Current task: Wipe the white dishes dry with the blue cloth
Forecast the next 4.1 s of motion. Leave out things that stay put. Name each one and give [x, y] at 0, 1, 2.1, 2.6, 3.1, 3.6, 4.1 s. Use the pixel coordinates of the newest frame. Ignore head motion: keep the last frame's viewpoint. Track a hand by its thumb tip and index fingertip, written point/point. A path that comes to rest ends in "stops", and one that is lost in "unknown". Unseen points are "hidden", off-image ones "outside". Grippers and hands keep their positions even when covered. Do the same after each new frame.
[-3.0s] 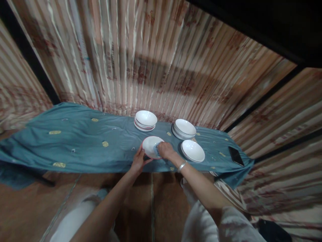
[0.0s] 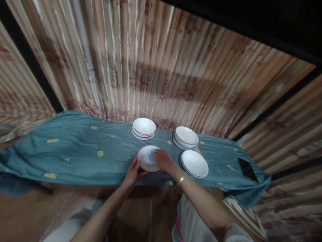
light blue cloth: [152, 157] [140, 156] [157, 166] [161, 151] [160, 148] [162, 149] [165, 150]
left hand: [141, 160]/[140, 153] [137, 156]/[143, 157] [143, 158]/[142, 153] [145, 158]/[142, 152] [144, 158]/[139, 153] [159, 171]/[160, 169] unknown
right hand: [155, 157]/[154, 158] [140, 157]/[139, 158] [160, 169]/[158, 169] [165, 155]/[161, 153] [164, 150]/[161, 150] [165, 153]/[162, 150] [168, 148]/[164, 146]

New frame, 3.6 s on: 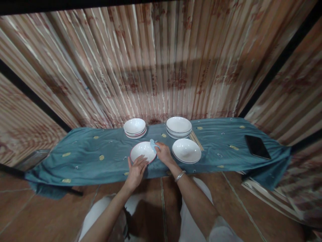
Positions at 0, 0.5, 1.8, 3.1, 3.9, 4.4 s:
light blue cloth: [153, 145] [154, 144] [146, 146] [143, 159] [135, 148] [130, 150]
right hand: [156, 147]/[153, 145] [155, 143]/[153, 141] [147, 143]/[145, 139] [140, 176]/[134, 167] [128, 162]/[126, 161] [131, 150]/[133, 152]

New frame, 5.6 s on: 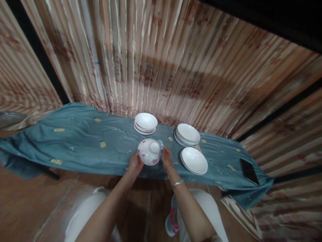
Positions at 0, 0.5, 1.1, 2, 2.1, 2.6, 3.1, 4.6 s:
light blue cloth: hidden [160, 154] [150, 160] [140, 144] [138, 147] [148, 142] [153, 149] [153, 143]

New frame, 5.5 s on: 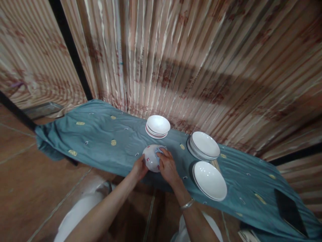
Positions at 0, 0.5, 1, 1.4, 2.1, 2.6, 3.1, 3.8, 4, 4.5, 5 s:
light blue cloth: [158, 154] [161, 149] [161, 153] [159, 154] [162, 152] [162, 162] [152, 159] [154, 151] [158, 150] [163, 159] [159, 164]
right hand: [162, 159]/[155, 153] [164, 155]/[158, 148] [167, 161]/[160, 155] [163, 160]/[155, 154] [166, 157]/[160, 150] [167, 165]/[161, 158] [155, 163]/[152, 156] [159, 148]/[158, 147] [163, 148]/[161, 147] [167, 155]/[166, 156] [163, 164]/[163, 165]

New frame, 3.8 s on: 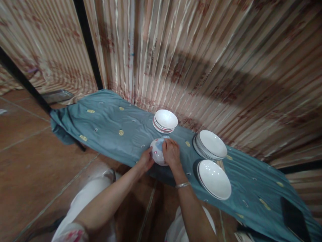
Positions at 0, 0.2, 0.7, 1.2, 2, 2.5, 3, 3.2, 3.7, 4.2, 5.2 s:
white bowl with red rim and flower pattern: [160, 152] [161, 152] [160, 152] [161, 150] [164, 147] [167, 149] [170, 149] [169, 150] [163, 149] [162, 149] [171, 143]
light blue cloth: [159, 145] [164, 143] [168, 153] [164, 158] [157, 153] [169, 142] [179, 144] [180, 151] [174, 158] [168, 158] [164, 149]
left hand: [153, 147]/[157, 143] [153, 147]/[156, 143] [153, 147]/[156, 143] [152, 147]/[155, 143] [156, 146]/[159, 146] [166, 148]/[167, 148] [164, 146]/[165, 146] [162, 145]/[164, 145] [155, 145]/[157, 141] [154, 145]/[157, 140] [162, 145]/[164, 143]
right hand: [165, 142]/[164, 140] [169, 142]/[167, 141] [173, 149]/[171, 150] [168, 158]/[168, 158] [160, 156]/[157, 149] [168, 145]/[169, 136] [181, 141]/[178, 136] [182, 143]/[177, 142] [175, 154]/[172, 151] [166, 164]/[171, 153] [164, 152]/[160, 143]

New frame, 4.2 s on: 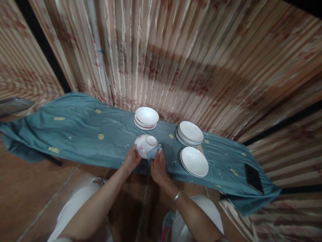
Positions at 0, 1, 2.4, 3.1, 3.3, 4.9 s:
white bowl with red rim and flower pattern: [146, 146] [153, 138] [155, 146] [156, 147] stops
light blue cloth: [153, 153] [147, 145] [167, 141] [167, 144] [166, 144] [148, 158]
left hand: [138, 143]/[140, 139] [145, 142]/[147, 140] [158, 159]/[160, 160] [153, 159]/[157, 157] [154, 160]/[151, 144] [152, 160]/[146, 143]
right hand: [152, 160]/[156, 148] [147, 149]/[143, 140] [168, 139]/[165, 142] [170, 146]/[168, 142] [169, 146]/[168, 142] [152, 160]/[145, 159]

